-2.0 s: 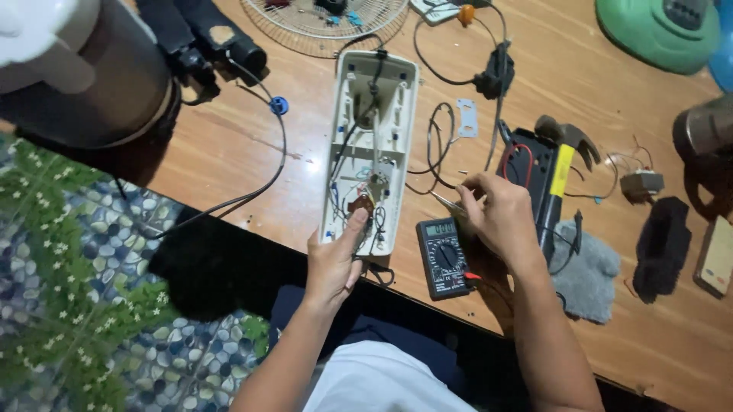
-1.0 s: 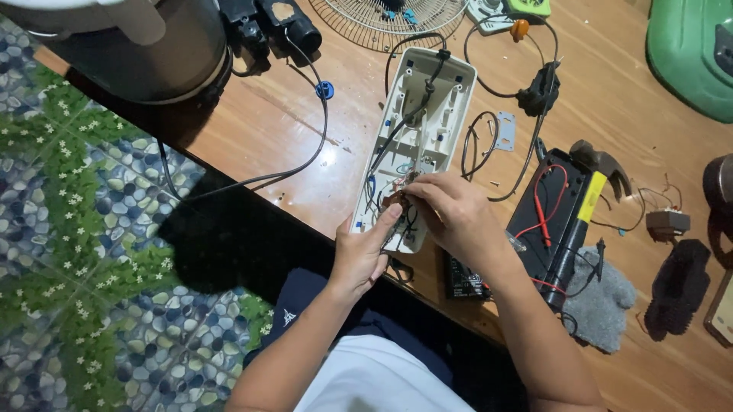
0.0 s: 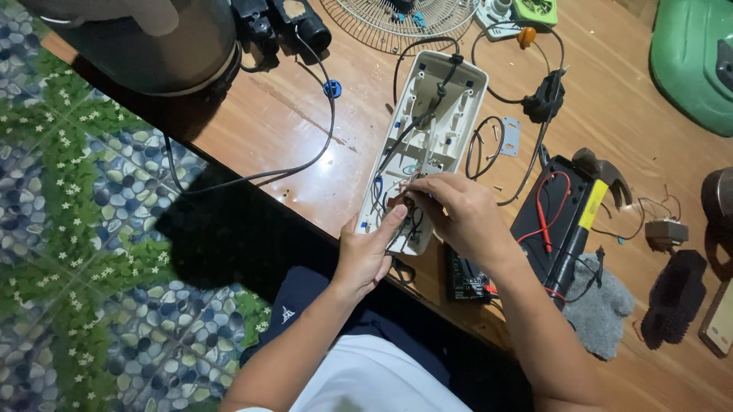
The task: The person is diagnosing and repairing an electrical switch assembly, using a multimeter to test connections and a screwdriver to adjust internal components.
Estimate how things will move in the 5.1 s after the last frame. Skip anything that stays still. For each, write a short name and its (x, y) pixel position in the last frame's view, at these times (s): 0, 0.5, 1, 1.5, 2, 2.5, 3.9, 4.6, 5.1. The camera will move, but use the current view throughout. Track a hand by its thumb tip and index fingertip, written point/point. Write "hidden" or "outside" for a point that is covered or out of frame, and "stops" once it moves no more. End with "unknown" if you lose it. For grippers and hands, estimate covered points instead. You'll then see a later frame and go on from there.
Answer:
clear-handled screwdriver: (515, 245) (515, 245) (515, 245) (515, 245) (515, 245) (515, 245) (515, 245) (499, 234) (513, 212)
right hand: (417, 192)/(411, 187) (413, 191)/(408, 185) (415, 187)/(415, 186) (416, 186)/(415, 185) (423, 188)/(421, 187) (415, 186)/(416, 188) (411, 193)/(436, 202) (502, 247)/(512, 238) (514, 220)/(522, 210)

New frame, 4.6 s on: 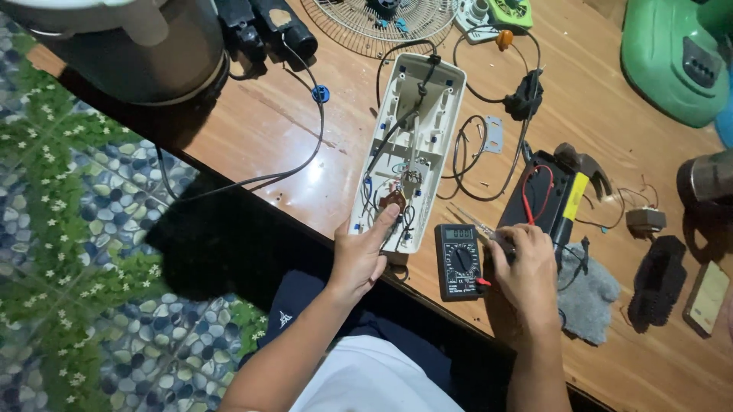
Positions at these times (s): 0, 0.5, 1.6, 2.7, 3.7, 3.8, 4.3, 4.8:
clear-handled screwdriver: (487, 232) (497, 209) (439, 183) (423, 176) (417, 178) (417, 177) (414, 182) (409, 180)
right hand: (491, 244)/(500, 235) (498, 215)/(505, 205) (444, 176)/(435, 164) (439, 177)/(423, 148) (415, 180)/(440, 170) (408, 183)/(441, 177) (414, 193)/(430, 160) (408, 191)/(426, 174)

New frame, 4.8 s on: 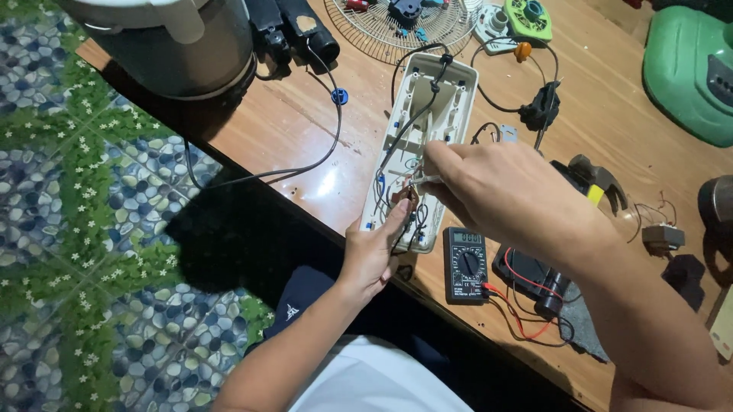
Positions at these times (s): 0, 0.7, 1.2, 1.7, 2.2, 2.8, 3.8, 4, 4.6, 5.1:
white plastic switch housing: (419, 153) (420, 154) (422, 155) (422, 156) (424, 158) (425, 160) (427, 162) (428, 161) (428, 161) (434, 165)
clear-handled screwdriver: (427, 179) (431, 178) (434, 178) (434, 172) (431, 182) (430, 186) (432, 192) (438, 196) (431, 185) (428, 194)
left hand: (403, 204)/(406, 217) (404, 206)/(405, 216) (407, 206)/(405, 215) (408, 207)/(406, 214) (409, 210)/(405, 215) (409, 212)/(404, 220) (411, 216)/(407, 221) (411, 215)/(407, 220) (411, 213)/(407, 220) (415, 219)/(411, 226)
right hand: (426, 191)/(444, 174) (424, 195)/(441, 162) (437, 188)/(448, 175) (436, 180)/(462, 168) (441, 186)/(459, 181) (430, 193)/(454, 180) (443, 199)/(461, 197) (449, 211)/(462, 194) (454, 205)/(454, 187) (435, 194)/(453, 183)

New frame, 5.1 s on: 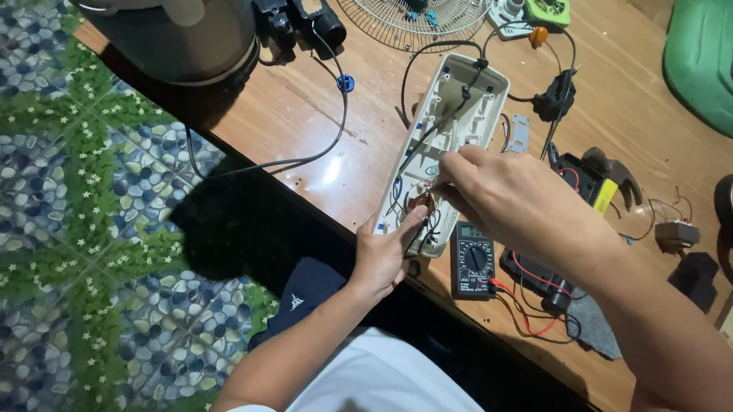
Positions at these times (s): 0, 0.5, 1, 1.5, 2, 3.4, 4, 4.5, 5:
right hand: (444, 187)/(463, 176) (454, 204)/(454, 171) (459, 193)/(467, 183) (450, 197)/(467, 187) (458, 200)/(468, 183) (457, 194)/(469, 188) (445, 196)/(468, 194) (447, 201)/(458, 189) (464, 204)/(474, 190)

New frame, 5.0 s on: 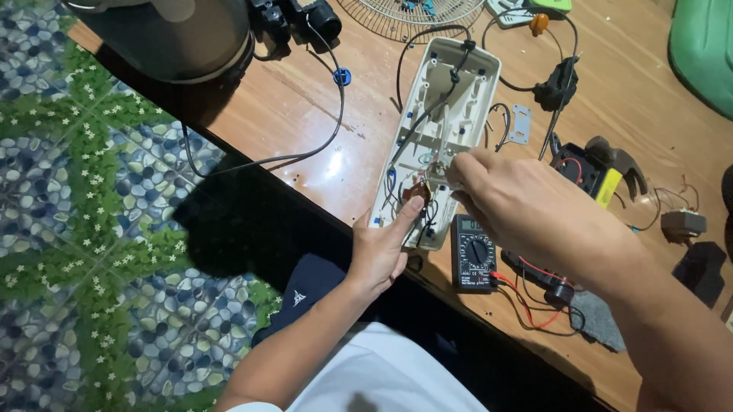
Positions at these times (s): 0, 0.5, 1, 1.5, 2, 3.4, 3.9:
white plastic switch housing: (435, 144) (435, 147) (434, 146) (438, 137) (449, 139) (448, 130) (441, 127)
clear-handled screwdriver: (447, 183) (447, 183) (528, 193) (503, 204) (497, 199) (470, 208) (460, 202)
left hand: (417, 201)/(414, 208) (417, 204)/(415, 208) (415, 203)/(415, 210) (426, 191)/(416, 206) (366, 179)/(405, 197) (372, 182)/(425, 176) (367, 180)/(426, 175)
right hand: (464, 198)/(474, 183) (454, 193)/(474, 186) (532, 208)/(538, 192) (519, 208)/(524, 197) (509, 175)/(510, 171) (463, 212)/(439, 210) (457, 210)/(439, 193)

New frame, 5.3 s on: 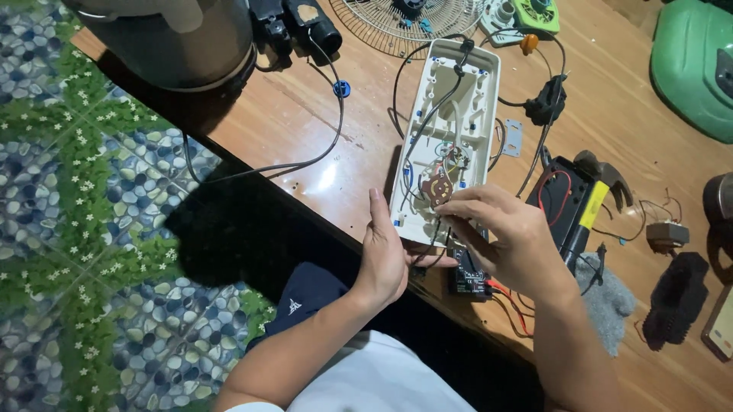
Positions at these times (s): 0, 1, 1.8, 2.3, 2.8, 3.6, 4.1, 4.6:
clear-handled screwdriver: (470, 220) (477, 206) hidden hidden hidden hidden hidden (511, 213)
left hand: (375, 179)/(414, 190) (376, 177)/(421, 195) (379, 184)/(420, 206) (373, 180)/(424, 205) (377, 180)/(408, 198) (380, 183)/(417, 201) (403, 190)/(438, 189) (401, 188)/(433, 179)
right hand: (453, 221)/(442, 210) (451, 211)/(433, 212) (446, 212)/(437, 212) (441, 215)/(435, 212) (439, 210)/(434, 206) (434, 213)/(440, 211) (445, 218)/(449, 207) (494, 218)/(501, 198)

